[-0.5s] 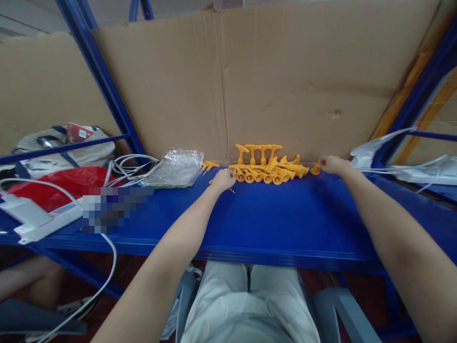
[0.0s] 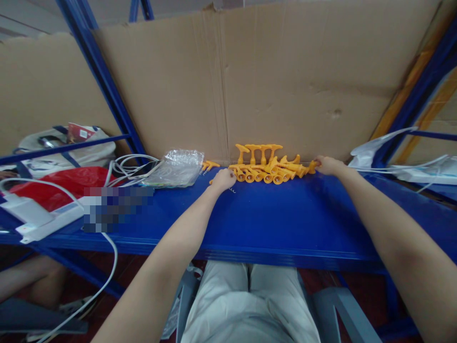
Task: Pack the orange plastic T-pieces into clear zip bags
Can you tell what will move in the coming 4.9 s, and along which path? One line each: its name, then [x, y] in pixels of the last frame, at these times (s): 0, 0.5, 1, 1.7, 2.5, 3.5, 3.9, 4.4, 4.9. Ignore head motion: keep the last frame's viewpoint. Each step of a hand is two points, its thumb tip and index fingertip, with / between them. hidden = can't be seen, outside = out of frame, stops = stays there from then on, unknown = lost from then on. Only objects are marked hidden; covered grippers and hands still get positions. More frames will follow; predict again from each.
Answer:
orange T-handle corkscrew: [224, 183] [225, 183] [224, 184] [226, 182] [242, 171] [243, 171] [242, 172] [247, 173] [249, 174]
orange plastic sheath: hidden hidden [312, 178] [310, 169] [282, 163] [275, 170] [275, 171] stops
left hand: [231, 177]/[233, 180] [231, 175]/[233, 179] [225, 181]/[227, 177] [224, 184]/[229, 181] [241, 171]/[243, 167] [241, 174]/[243, 170] [239, 176]/[242, 173] [247, 176]/[249, 173] [250, 177]/[251, 172]

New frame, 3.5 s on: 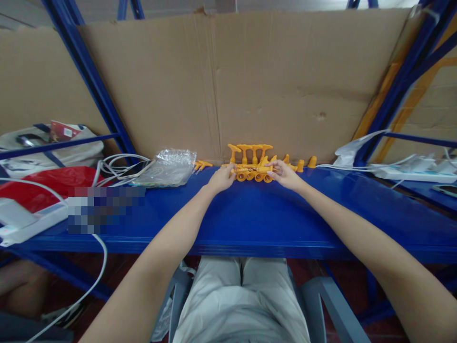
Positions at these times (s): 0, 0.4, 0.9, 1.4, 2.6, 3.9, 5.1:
orange T-handle corkscrew: [235, 171] [234, 171] [239, 172] [240, 173] [239, 172] [239, 172] [248, 165]
left hand: [233, 174]/[235, 170] [231, 175]/[234, 172] [239, 175]/[241, 172] [242, 176]/[243, 172] [239, 176]/[240, 171] [240, 177]/[241, 172] [211, 177]/[207, 173]
right hand: [265, 172]/[268, 167] [265, 172]/[267, 168] [263, 173]/[266, 169] [265, 164]/[264, 169] [265, 176]/[262, 165] [264, 174]/[262, 171] [254, 163]/[260, 162]

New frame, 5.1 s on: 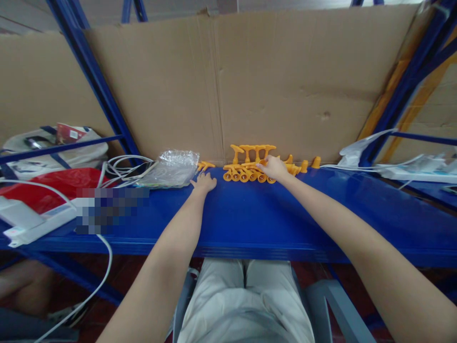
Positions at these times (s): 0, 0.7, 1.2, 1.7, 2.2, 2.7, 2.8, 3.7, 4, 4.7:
orange T-handle corkscrew: [251, 166] [266, 164] hidden hidden hidden hidden hidden hidden hidden hidden
orange plastic sheath: [264, 164] [276, 159] hidden hidden hidden hidden hidden hidden hidden hidden
orange T-handle corkscrew: [207, 166] [207, 166] [210, 165] [214, 168] [211, 169] [223, 172] [223, 172] [222, 175] [219, 175] [215, 176]
orange plastic sheath: [304, 167] [304, 167] [304, 167] [304, 167] [304, 170] [311, 171] [311, 171] [315, 172] [312, 172] [311, 170]
left hand: [213, 178]/[210, 174] [213, 177]/[206, 172] [213, 177]/[208, 173] [213, 176]/[210, 171] [214, 177]/[213, 176] [224, 178]/[224, 181] [225, 178]/[223, 180] [221, 174]/[218, 174] [216, 180]/[217, 175] [210, 176]/[210, 172]
right hand: [257, 164]/[263, 163] [273, 157]/[277, 156] [320, 159]/[320, 152] [303, 164]/[298, 157] [305, 164]/[300, 165] [308, 169]/[312, 169] [308, 169]/[311, 170] [308, 177]/[312, 177] [306, 177]/[308, 174] [306, 175]/[309, 173]

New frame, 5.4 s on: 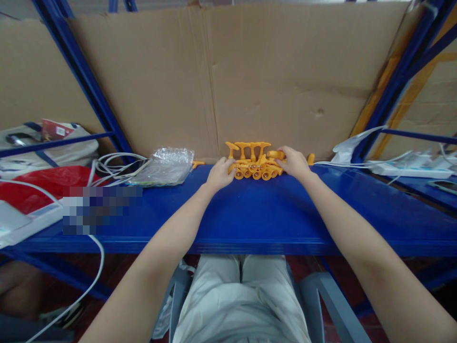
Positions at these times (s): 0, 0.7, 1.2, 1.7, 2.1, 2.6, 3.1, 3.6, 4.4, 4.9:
orange plastic sheath: [276, 154] [264, 167] [263, 169] [260, 170] [259, 170] [258, 169] [256, 168] stops
right hand: [276, 159]/[275, 151] [266, 171]/[261, 165] [265, 172]/[260, 166] [259, 172]/[257, 167] [258, 173]/[255, 167] [256, 173]/[253, 167] [257, 175]/[254, 160] [257, 162]/[262, 172] [257, 158]/[260, 174] [255, 167]/[258, 171]

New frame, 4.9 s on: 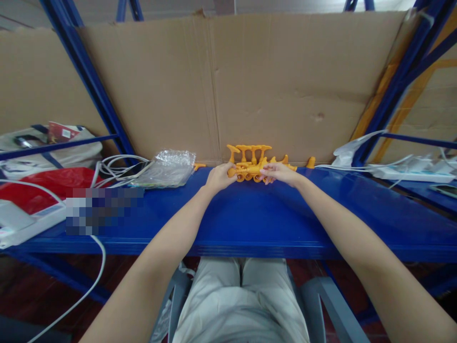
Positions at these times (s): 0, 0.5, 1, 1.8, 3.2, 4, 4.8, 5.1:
orange T-handle corkscrew: [233, 171] [233, 172] [233, 172] [234, 173] [234, 171] [235, 172] [235, 172] [238, 160]
left hand: [235, 175]/[234, 169] [236, 175]/[235, 169] [235, 176]/[234, 169] [236, 177]/[235, 171] [235, 175]/[237, 169] [236, 177]/[236, 171] [236, 176]/[236, 170] [230, 166]/[229, 154]
right hand: [256, 170]/[259, 174] [258, 167]/[258, 170] [257, 173]/[258, 168] [257, 177]/[259, 171] [254, 171]/[258, 174] [256, 167]/[259, 178] [256, 170]/[256, 173] [261, 161]/[262, 163]

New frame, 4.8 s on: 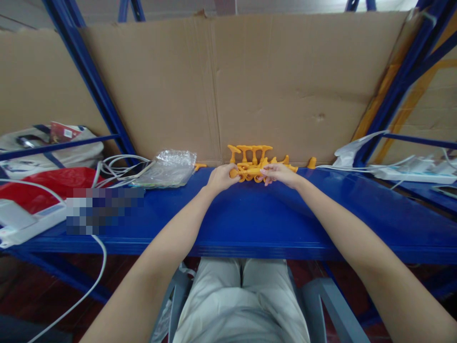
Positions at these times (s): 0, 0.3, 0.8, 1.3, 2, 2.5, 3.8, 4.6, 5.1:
orange T-handle corkscrew: [236, 172] [239, 161] [244, 163] [239, 163] [239, 166] [237, 165] [239, 163] hidden hidden
orange plastic sheath: [257, 171] [259, 164] [263, 166] [255, 161] [251, 165] [250, 163] [250, 156] hidden hidden
orange T-handle corkscrew: [200, 167] [200, 167] [200, 167] [200, 167] [204, 168] [207, 170] [215, 177] [210, 182] [211, 183]
left hand: [237, 177]/[237, 170] [231, 166]/[229, 155] [205, 178]/[203, 174] [205, 177]/[196, 175] [210, 177]/[212, 178] [216, 175]/[219, 177] [215, 180]/[220, 179] [213, 182]/[213, 176] [214, 182]/[214, 176]
right hand: [257, 170]/[257, 174] [261, 162]/[262, 163] [260, 165]/[264, 164] [251, 159]/[257, 162] [242, 165]/[251, 168] [244, 159]/[248, 170] [246, 153]/[248, 162] [309, 169]/[308, 157] [311, 163]/[314, 160]

